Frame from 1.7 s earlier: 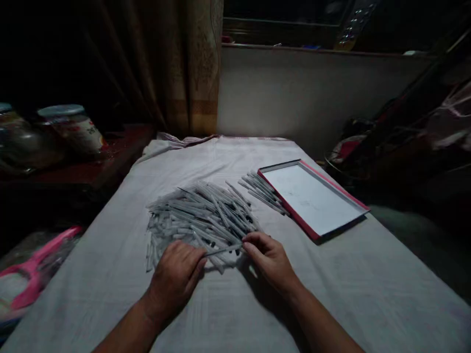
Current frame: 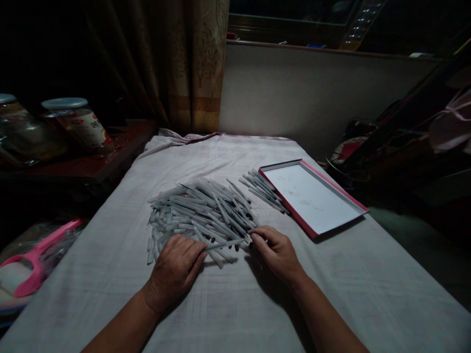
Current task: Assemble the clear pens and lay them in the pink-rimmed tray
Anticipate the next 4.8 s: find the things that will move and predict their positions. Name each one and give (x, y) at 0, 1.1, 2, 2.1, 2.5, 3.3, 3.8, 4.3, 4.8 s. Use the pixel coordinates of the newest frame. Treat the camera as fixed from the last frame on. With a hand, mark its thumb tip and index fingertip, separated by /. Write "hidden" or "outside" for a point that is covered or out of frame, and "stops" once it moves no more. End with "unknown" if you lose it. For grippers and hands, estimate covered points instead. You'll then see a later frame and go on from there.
clear pen with black end: (224, 244) (227, 247) (240, 210) (235, 208) (245, 192) hidden hidden hidden hidden
left hand: (205, 254)/(207, 249) (209, 257)/(212, 250) (196, 240)/(200, 226) (194, 241)/(199, 227) (194, 243)/(201, 233) (197, 247)/(199, 234) (201, 252)/(199, 254) stops
right hand: (253, 235)/(247, 236) (245, 236)/(243, 249) (250, 221)/(246, 218) (244, 221)/(240, 217) (252, 202)/(250, 203) (245, 240)/(244, 251) (245, 242)/(239, 236) (246, 240)/(242, 234) (246, 237)/(244, 240)

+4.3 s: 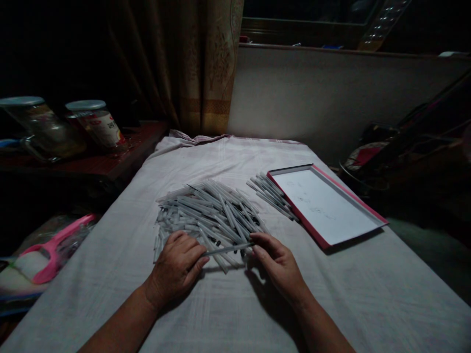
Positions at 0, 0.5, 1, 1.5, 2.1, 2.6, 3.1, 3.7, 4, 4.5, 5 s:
clear pen with black end: (230, 248) (228, 250) (229, 250) (229, 243) (231, 249) (233, 249) (235, 249) (250, 238) (252, 221) (263, 207) (270, 205)
left hand: (206, 256)/(205, 258) (206, 257)/(205, 260) (208, 257)/(205, 261) (204, 254)/(205, 252) (208, 257)/(208, 254) (184, 234)/(184, 227) (209, 256)/(213, 249) (198, 255)/(195, 267) (201, 242)/(207, 233) (200, 246)/(206, 234) (198, 244)/(204, 234)
right hand: (252, 246)/(249, 239) (253, 242)/(250, 246) (250, 244)/(249, 252) (255, 244)/(252, 239) (251, 245)/(250, 253) (288, 223)/(286, 225) (260, 240)/(255, 254) (271, 239)/(268, 242) (268, 229)/(265, 226) (272, 219)/(268, 217) (284, 219)/(286, 220)

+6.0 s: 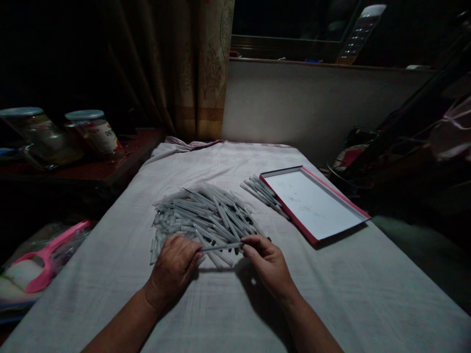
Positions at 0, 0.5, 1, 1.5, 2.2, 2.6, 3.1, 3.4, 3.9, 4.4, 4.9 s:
clear pen with black end: (222, 246) (222, 247) (224, 249) (227, 250) (225, 249) (225, 251) (225, 250) (225, 250) (224, 249) (225, 251) (210, 257)
left hand: (201, 254)/(203, 251) (201, 254)/(203, 252) (204, 255)/(205, 252) (206, 256)/(207, 256) (204, 255)/(206, 251) (205, 255)/(207, 252) (182, 237)/(183, 231) (194, 245)/(196, 240) (208, 258)/(206, 253) (203, 257)/(201, 264) (195, 252)/(180, 278)
right hand: (243, 247)/(241, 245) (242, 246)/(243, 242) (244, 247)/(244, 246) (249, 247)/(249, 245) (261, 241)/(256, 238) (248, 249)/(244, 254) (260, 234)/(257, 236) (250, 238)/(247, 237) (243, 239)/(242, 258) (246, 246)/(242, 250) (241, 252)/(234, 251)

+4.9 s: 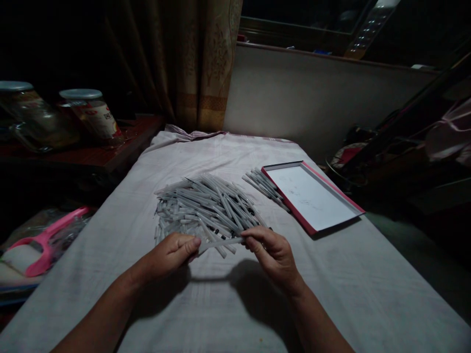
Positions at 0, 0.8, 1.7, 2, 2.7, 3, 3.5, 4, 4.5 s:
clear pen with black end: (221, 242) (209, 244) (241, 202) (220, 197) (254, 191) stops
left hand: (202, 238)/(187, 263) (193, 238)/(180, 258) (189, 222)/(184, 235) (199, 231)/(204, 220) (197, 231)/(203, 224) (204, 238)/(213, 224) (203, 241)/(207, 235) (206, 244)/(209, 237) (207, 244)/(207, 238)
right hand: (247, 239)/(240, 237) (233, 243)/(217, 234) (246, 216)/(252, 221) (223, 203)/(227, 207) (275, 208)/(281, 214) (250, 235)/(251, 242) (242, 231)/(239, 241) (241, 237)/(238, 241) (241, 235)/(237, 236)

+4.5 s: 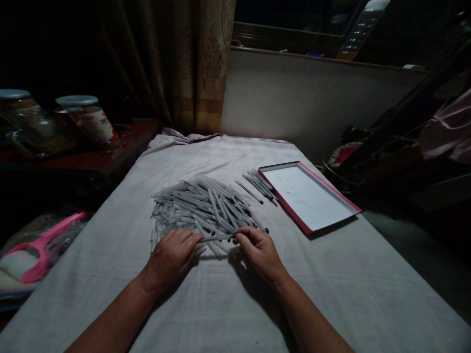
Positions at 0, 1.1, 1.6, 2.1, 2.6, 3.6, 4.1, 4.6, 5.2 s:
left hand: (202, 247)/(203, 241) (204, 248)/(205, 241) (200, 245)/(202, 241) (204, 246)/(204, 240) (204, 246)/(204, 240) (193, 236)/(192, 229) (193, 238)/(194, 230) (197, 241)/(199, 235) (198, 243)/(199, 238)
right hand: (236, 237)/(233, 238) (235, 241)/(233, 236) (262, 226)/(261, 225) (258, 230)/(252, 231) (245, 241)/(243, 249) (251, 228)/(248, 233) (250, 231)/(247, 236) (245, 231)/(242, 239) (244, 230)/(245, 245)

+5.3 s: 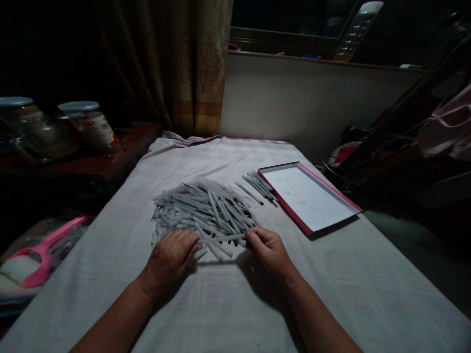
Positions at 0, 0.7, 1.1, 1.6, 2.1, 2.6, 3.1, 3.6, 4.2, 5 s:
clear pen with black end: (224, 238) (222, 243) (217, 243) (213, 248) (210, 243) (235, 204) (226, 200) (255, 191) hidden hidden
left hand: (198, 246)/(199, 243) (194, 247)/(190, 261) (197, 244)/(198, 242) (195, 244)/(179, 261) (195, 242)/(200, 239) (179, 220)/(179, 232) (194, 235)/(199, 224) (191, 235)/(200, 228) (200, 245)/(209, 232) (199, 260)/(200, 255)
right hand: (245, 232)/(245, 246) (247, 238)/(242, 244) (237, 242)/(233, 250) (238, 250)/(232, 247) (227, 246)/(229, 264) (245, 211)/(247, 214) (233, 208)/(235, 213) (264, 202)/(262, 203) (244, 247)/(240, 251) (245, 248)/(243, 253)

